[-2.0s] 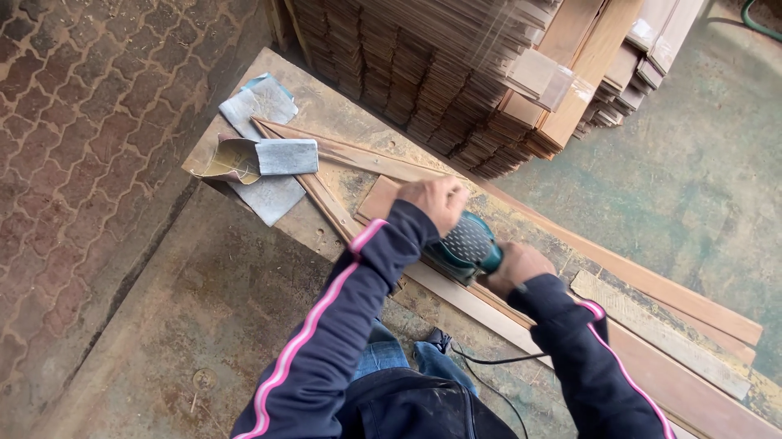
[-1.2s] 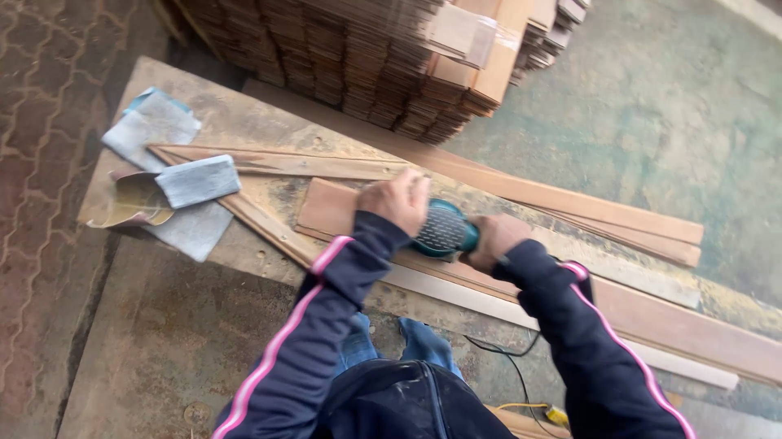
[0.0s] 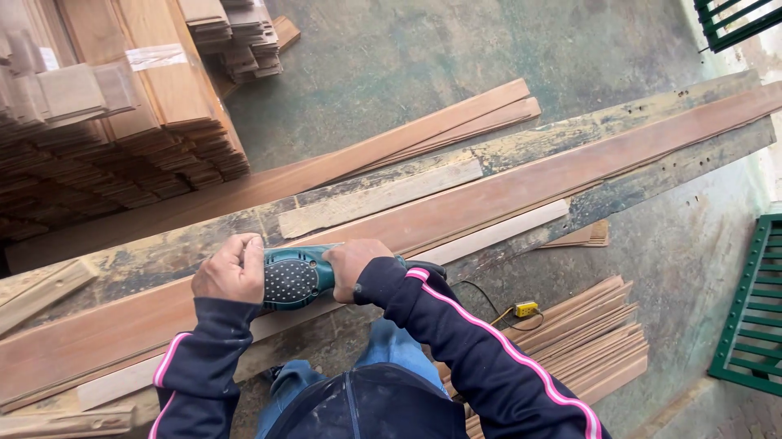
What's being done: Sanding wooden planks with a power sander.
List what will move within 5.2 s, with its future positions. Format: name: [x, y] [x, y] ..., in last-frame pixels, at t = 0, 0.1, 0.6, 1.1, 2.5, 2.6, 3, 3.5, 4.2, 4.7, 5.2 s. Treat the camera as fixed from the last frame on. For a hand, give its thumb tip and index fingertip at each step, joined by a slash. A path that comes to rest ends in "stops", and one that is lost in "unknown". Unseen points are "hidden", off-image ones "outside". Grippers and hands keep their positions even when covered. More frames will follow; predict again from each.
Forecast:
teal power sander: [291, 278] [325, 265] [489, 227] [413, 221] [567, 181] [581, 180] [517, 202] [485, 211] [471, 192] [370, 223] [478, 191]
left hand: [254, 239]/[254, 238] [292, 229]/[289, 229] [471, 191]/[456, 193] [379, 188]/[369, 196] [552, 145]/[538, 153] [566, 147]/[551, 155] [499, 169]/[482, 176] [458, 180]/[445, 183] [439, 166]/[428, 175] [330, 194]/[324, 203] [448, 159]/[435, 168]
right hand: [345, 284]/[335, 269] [374, 274]/[365, 259] [504, 250]/[512, 229] [434, 240]/[440, 215] [577, 201]/[584, 185] [588, 201]/[593, 183] [533, 215]/[525, 195] [509, 222]/[504, 202] [498, 201]/[488, 181] [414, 227]/[404, 208] [506, 204]/[499, 183]

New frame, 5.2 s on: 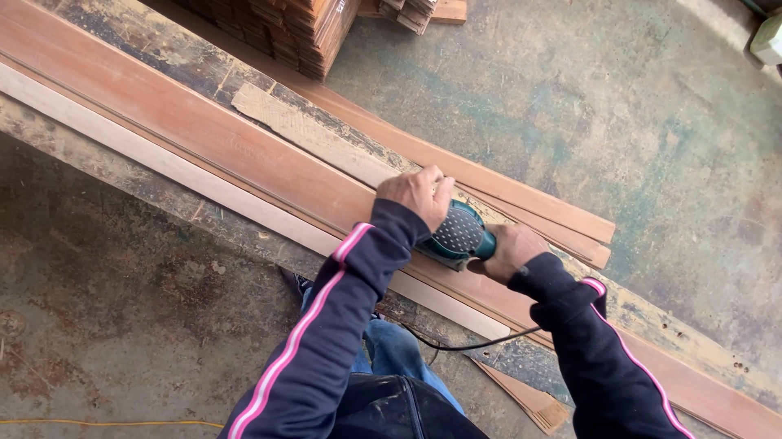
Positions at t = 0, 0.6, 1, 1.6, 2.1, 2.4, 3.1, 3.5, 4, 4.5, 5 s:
teal power sander: [456, 233] [568, 337] [518, 278] [500, 273] [474, 262] [451, 260] [339, 212] [218, 157] [70, 90] [25, 59] [225, 127]
left hand: [451, 179]/[437, 182] [602, 294]/[583, 289] [553, 231]/[537, 232] [530, 226]/[516, 227] [497, 210]/[483, 213] [462, 204]/[454, 207] [322, 150]/[324, 157] [186, 85]/[199, 97] [27, 1]/[46, 34] outside [192, 43]/[197, 66]
right hand: [470, 267]/[483, 247] [549, 367]/[568, 366] [509, 309]/[528, 306] [492, 307]/[511, 304] [471, 294]/[488, 284] [452, 294]/[475, 288] [356, 249]/[376, 230] [238, 197]/[263, 176] [89, 129]/[124, 110] [59, 107]/[87, 87] [247, 170]/[268, 150]

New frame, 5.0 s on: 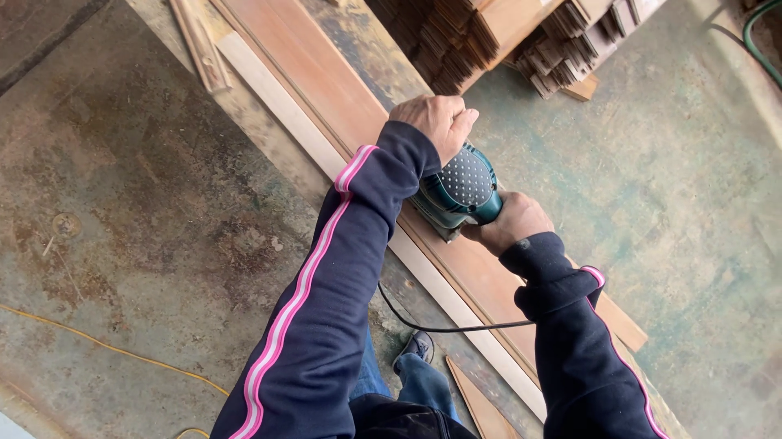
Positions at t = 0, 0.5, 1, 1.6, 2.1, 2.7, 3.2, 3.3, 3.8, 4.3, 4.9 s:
teal power sander: [458, 185] [577, 322] outside [576, 370] [532, 308] [657, 438] [603, 388] [580, 365] [470, 255] [446, 193] [588, 349]
left hand: [475, 110]/[456, 122] [612, 269]/[588, 266] [700, 419]/[672, 407] [605, 326]/[588, 320] [559, 249]/[530, 252] [698, 413]/[668, 400] [636, 354]/[611, 344] [608, 326]/[588, 317] [486, 195]/[470, 196] [468, 117]/[442, 135] [623, 307]/[598, 300]
right hand: [464, 231]/[480, 214] [576, 359]/[591, 347] outside [569, 400]/[586, 383] [542, 349]/[550, 327] outside [593, 414]/[615, 405] [572, 392]/[592, 382] [476, 289]/[494, 270] [457, 242]/[472, 222] [577, 382]/[595, 369]

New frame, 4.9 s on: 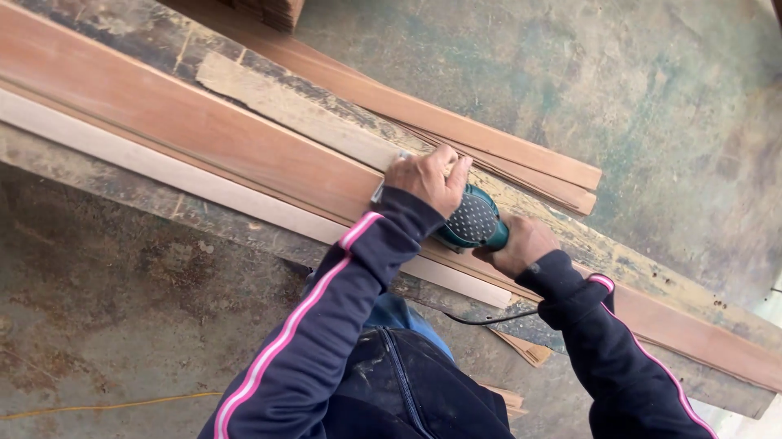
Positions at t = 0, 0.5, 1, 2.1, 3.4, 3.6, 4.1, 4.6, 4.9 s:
teal power sander: [467, 218] [573, 298] [483, 240] [177, 76] [46, 39] [157, 86] [262, 169] [52, 76] outside
left hand: [467, 160]/[451, 165] [594, 249]/[571, 247] [490, 183]/[478, 185] outside outside [142, 9]/[160, 32] [241, 88]/[237, 107] outside/[16, 1] outside
right hand: [476, 254]/[493, 236] [564, 328]/[582, 317] [484, 274]/[506, 263] [203, 123]/[234, 107] [85, 93]/[104, 73] [195, 138]/[209, 122] [276, 218]/[307, 211] [95, 130]/[133, 122] outside/[22, 64]

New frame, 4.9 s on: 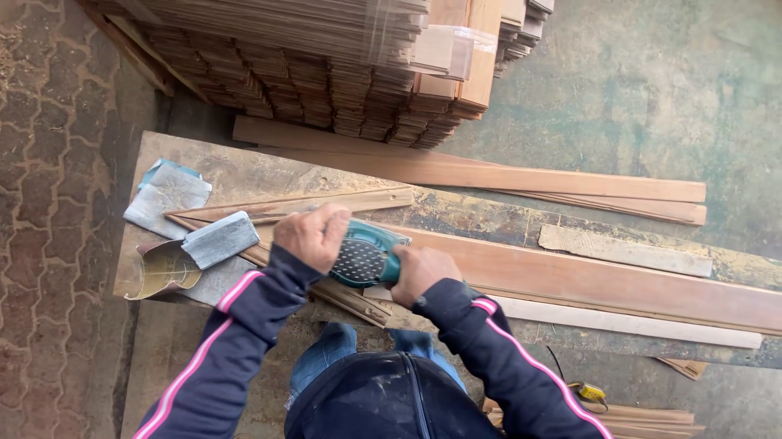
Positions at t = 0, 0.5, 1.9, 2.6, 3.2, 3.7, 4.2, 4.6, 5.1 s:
teal power sander: [360, 257] [423, 263] [517, 259] [735, 287] [671, 261] [505, 238] [358, 237] [398, 251] [526, 276]
left hand: [342, 213]/[342, 218] [420, 217]/[414, 221] [511, 216]/[500, 217] [764, 252]/[728, 247] [690, 224]/[660, 229] [492, 196]/[477, 201] [324, 191]/[323, 202] [373, 206]/[367, 212] [524, 235]/[505, 239]
right hand: [397, 283]/[399, 264] [445, 290]/[453, 272] [550, 287]/[543, 270] [732, 312]/[740, 299] [672, 284]/[674, 261] [530, 261]/[529, 233] [398, 253]/[401, 230] [435, 265]/[436, 243] [540, 300]/[546, 272]

